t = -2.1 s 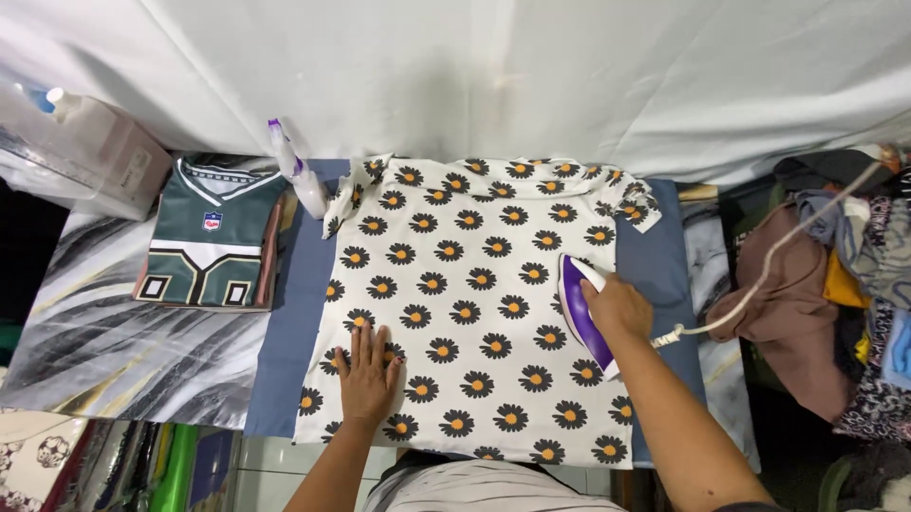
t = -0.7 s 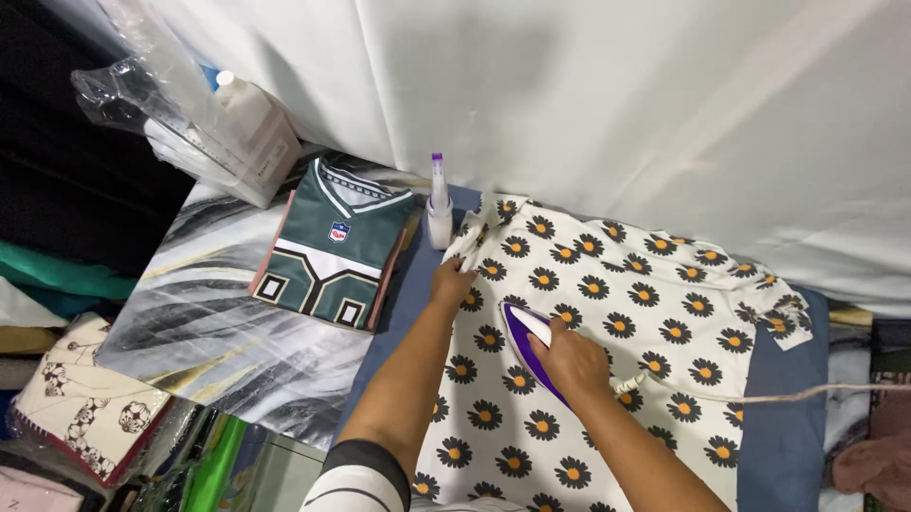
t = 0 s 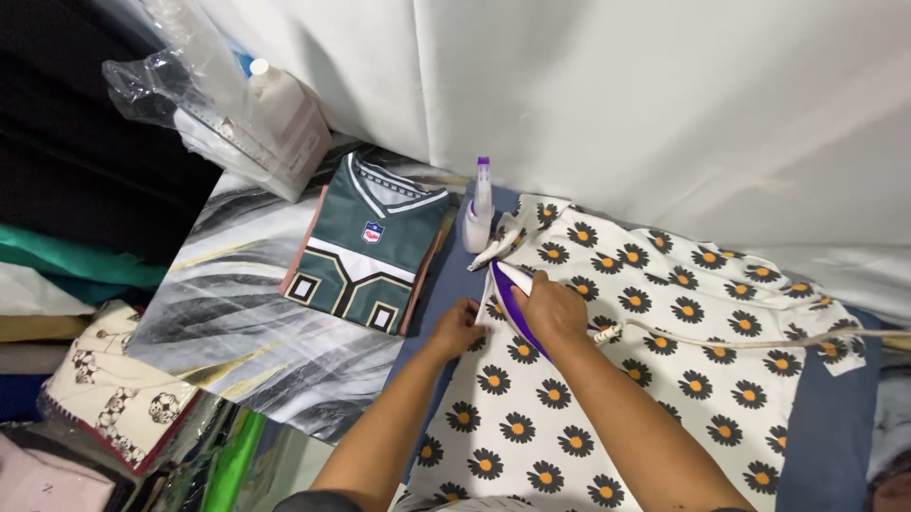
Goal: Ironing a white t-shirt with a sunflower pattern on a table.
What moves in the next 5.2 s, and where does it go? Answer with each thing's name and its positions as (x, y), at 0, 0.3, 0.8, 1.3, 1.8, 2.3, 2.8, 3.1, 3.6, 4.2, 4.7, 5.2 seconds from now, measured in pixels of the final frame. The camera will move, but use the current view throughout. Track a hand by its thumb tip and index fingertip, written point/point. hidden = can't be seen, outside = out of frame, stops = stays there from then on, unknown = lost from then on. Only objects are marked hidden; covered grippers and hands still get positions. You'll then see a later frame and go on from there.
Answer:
purple and white iron: (524, 306) (523, 302) (559, 298) (592, 296) (615, 341) (618, 366) (633, 339) (643, 304) (673, 384) (687, 419) (709, 393) (716, 338)
left hand: (485, 323)/(478, 307) (485, 330)/(475, 318) (529, 313)/(520, 277) (537, 316)/(521, 278) (527, 323)/(524, 288) (544, 341)/(517, 299) (539, 340)/(515, 300) (536, 339)/(512, 299) (537, 341)/(515, 301) (566, 359)/(554, 319) (563, 364)/(545, 323) (574, 367)/(561, 326)
right hand: (513, 290)/(538, 291) (516, 290)/(541, 287) (552, 277)/(577, 284) (589, 275)/(613, 282) (593, 326)/(614, 313) (605, 362)/(624, 344) (620, 325)/(643, 314) (627, 289)/(649, 290) (662, 369)/(680, 353) (675, 414)/(698, 395) (699, 382)/(722, 378) (710, 320)/(733, 318)

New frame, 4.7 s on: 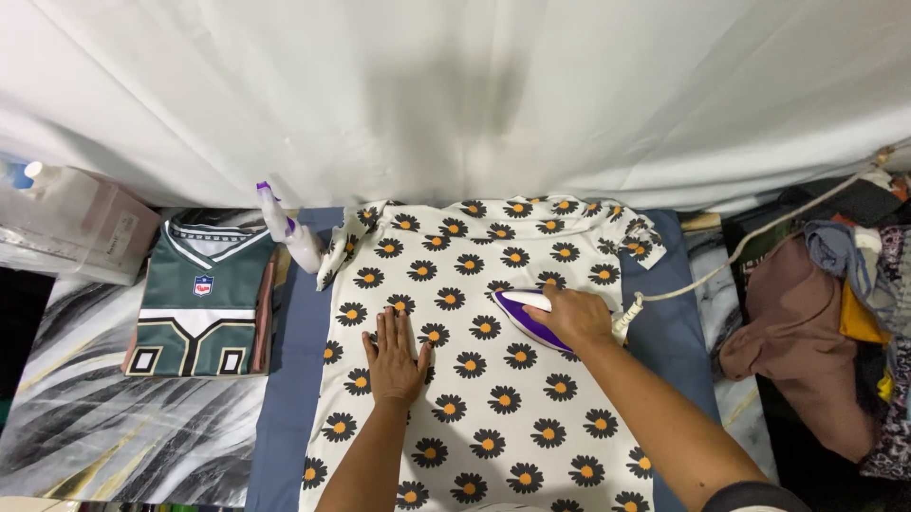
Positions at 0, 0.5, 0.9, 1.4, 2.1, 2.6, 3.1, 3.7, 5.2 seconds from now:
purple and white iron: (541, 317) (537, 269) (546, 270) (590, 335) (601, 292) (590, 282) (584, 274) (481, 267) (608, 314)
left hand: (427, 343)/(401, 312) (426, 341)/(400, 309) (425, 341)/(403, 309) (424, 342)/(401, 308) (425, 344)/(400, 311) (422, 344)/(398, 312) (417, 342)/(392, 311) (367, 317)/(349, 289) (328, 366)/(323, 373)
right hand: (526, 310)/(550, 301) (523, 255)/(547, 246) (531, 255)/(555, 247) (577, 326)/(600, 320) (588, 266)/(609, 268) (580, 251)/(601, 258) (572, 252)/(598, 247) (465, 259)/(487, 244) (591, 297)/(615, 291)

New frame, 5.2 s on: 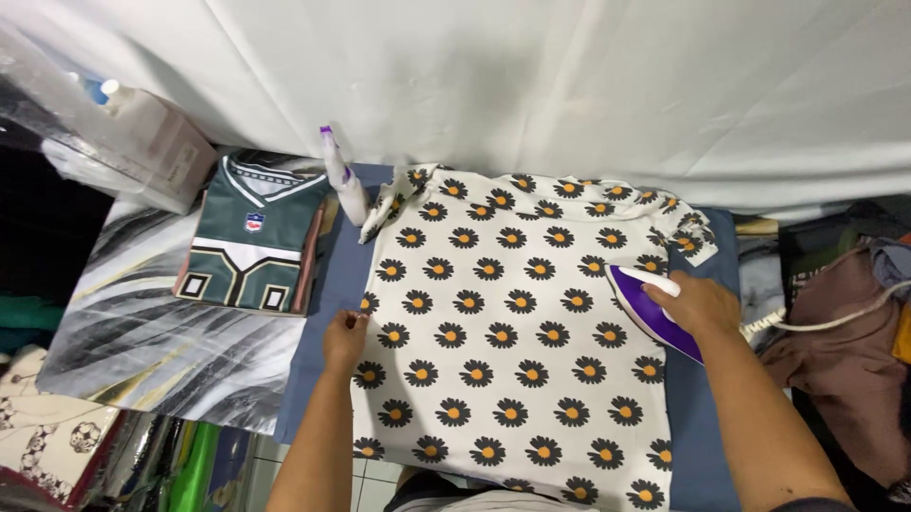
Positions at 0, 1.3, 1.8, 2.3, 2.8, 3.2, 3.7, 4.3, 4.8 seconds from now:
purple and white iron: (658, 309) (534, 309) (643, 355) (469, 333) (449, 336) (649, 406) (549, 388) (418, 387) (616, 430)
left hand: (364, 315)/(358, 321) (373, 310)/(367, 311) (376, 354)/(364, 356) (373, 351)/(368, 356) (381, 383)/(366, 369) (380, 384)/(364, 373) (382, 398)/(371, 385) (381, 389)/(368, 380) (386, 385)/(366, 372)
right hand: (644, 288)/(668, 287) (513, 296)/(540, 285) (631, 339)/(656, 336) (450, 327)/(477, 312) (428, 332)/(453, 314) (636, 389)/(664, 380) (532, 385)/(557, 368) (398, 393)/(421, 374) (605, 418)/(626, 404)

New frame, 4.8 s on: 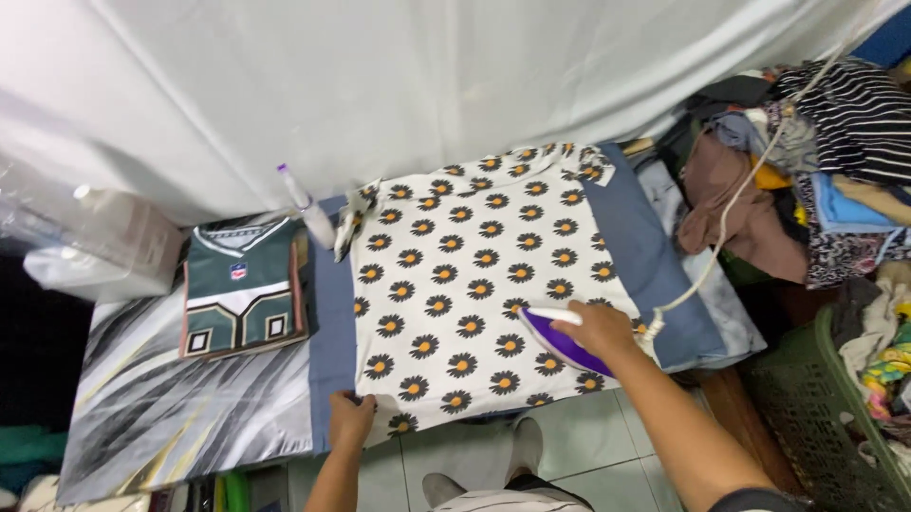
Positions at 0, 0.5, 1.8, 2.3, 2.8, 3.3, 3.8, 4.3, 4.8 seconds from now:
purple and white iron: (569, 337) (699, 223) (711, 243) stops
white sunflower-pattern t-shirt: (477, 284) (477, 284) (483, 287) (489, 295) (490, 296) (488, 296) (489, 285) (491, 275) (496, 289)
left hand: (373, 394)/(351, 393) (379, 376)/(340, 367) (346, 360)/(337, 355) (379, 379)/(356, 364) (379, 364)/(361, 363) (379, 371)/(351, 363) (429, 313)/(423, 285) (372, 240)/(365, 217) (467, 225)/(479, 219)
right hand: (552, 325)/(568, 312) (695, 237)/(713, 229) (607, 303)/(612, 293) (598, 321)/(617, 299) (602, 316)/(624, 313) (608, 319)/(624, 320) (566, 267)/(564, 248) (548, 189)/(548, 175) (581, 217)/(583, 203)

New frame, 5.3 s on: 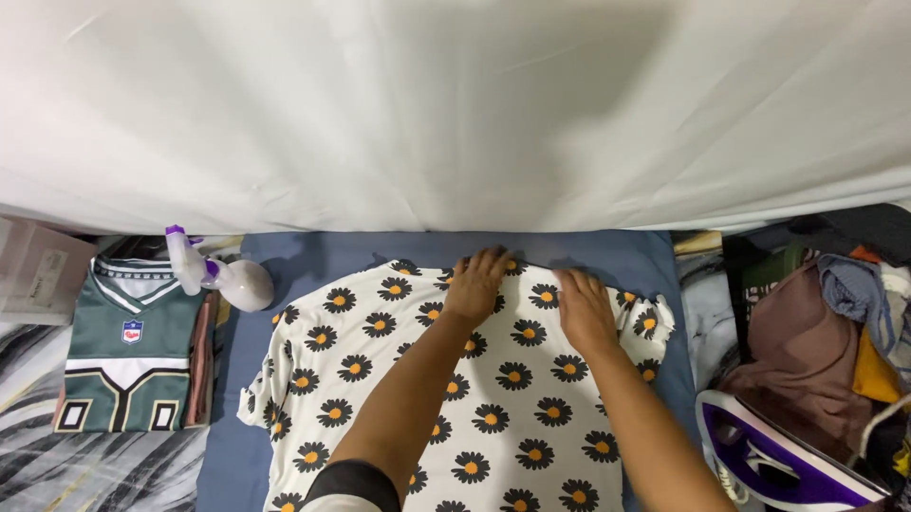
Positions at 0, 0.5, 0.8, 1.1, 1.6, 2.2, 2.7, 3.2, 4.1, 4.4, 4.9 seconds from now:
purple and white iron: (776, 462) (776, 462) (776, 462) (776, 462) (776, 462) (776, 462) (776, 462) (776, 462) (745, 414) (657, 385) (531, 388)
white sunflower-pattern t-shirt: (470, 391) (441, 393) (445, 387) (435, 387) (455, 380) (440, 401) stops
left hand: (492, 282)/(507, 248) (452, 362)/(453, 321) (361, 287)/(351, 263) (336, 283)/(332, 273) (272, 340)/(261, 341) (326, 357)/(334, 318) (361, 382)/(351, 338) (399, 385)/(386, 345) (509, 452)/(502, 405) (464, 429)/(443, 385) (433, 393)/(416, 350)
right hand: (560, 293)/(559, 274) (490, 331)/(494, 293) (490, 325)/(494, 289) (486, 323)/(489, 287) (327, 338)/(326, 304) (354, 314)/(344, 292) (471, 353)/(489, 323) (571, 422)/(580, 395) (717, 421)/(740, 411) (653, 375)/(674, 372) (523, 363)/(548, 351)

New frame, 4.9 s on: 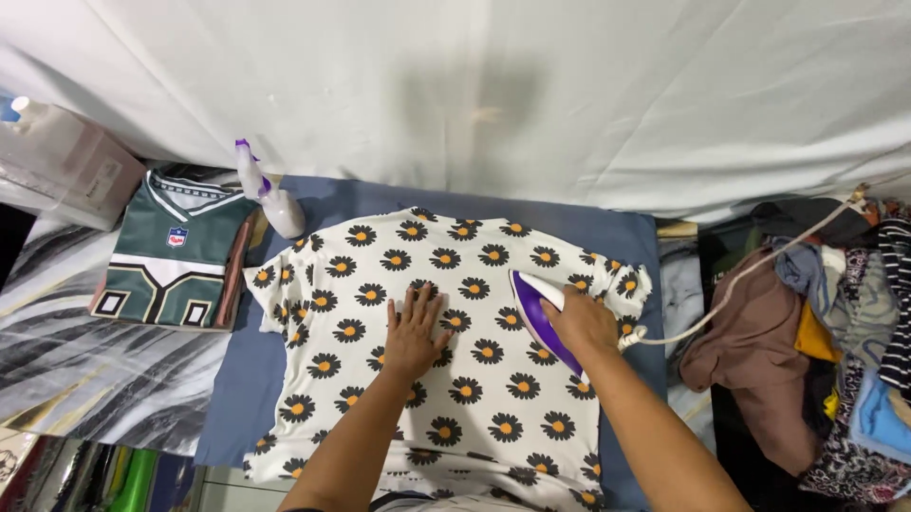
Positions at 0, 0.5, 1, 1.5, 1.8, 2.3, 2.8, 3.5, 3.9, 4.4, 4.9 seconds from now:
purple and white iron: (549, 320) (543, 278) (546, 269) (462, 253) (424, 243) (386, 236) (333, 251) (321, 262) (339, 288) (341, 308) (337, 341)
white sunflower-pattern t-shirt: (448, 348) (448, 348) (448, 348) (448, 348) (448, 348) (435, 338) (434, 332) (413, 325) (444, 334) (453, 330) (463, 328)
left hand: (452, 331)/(440, 293) (419, 327)/(408, 288) (398, 298)/(365, 251) (391, 300)/(363, 245) (298, 263)/(288, 240) (267, 261)/(258, 262) (269, 276)/(245, 253) (223, 264)/(213, 261) (295, 343)/(282, 350) (291, 345)/(283, 351) (314, 401)/(294, 396)
right hand: (541, 304)/(563, 298) (531, 260)/(559, 258) (529, 247)/(556, 249) (445, 243)/(468, 230) (403, 228)/(430, 222) (360, 219)/(389, 215) (312, 242)/(338, 232) (299, 254)/(325, 244) (308, 264)/(334, 256) (310, 294)/(336, 284) (309, 333)/(333, 320)

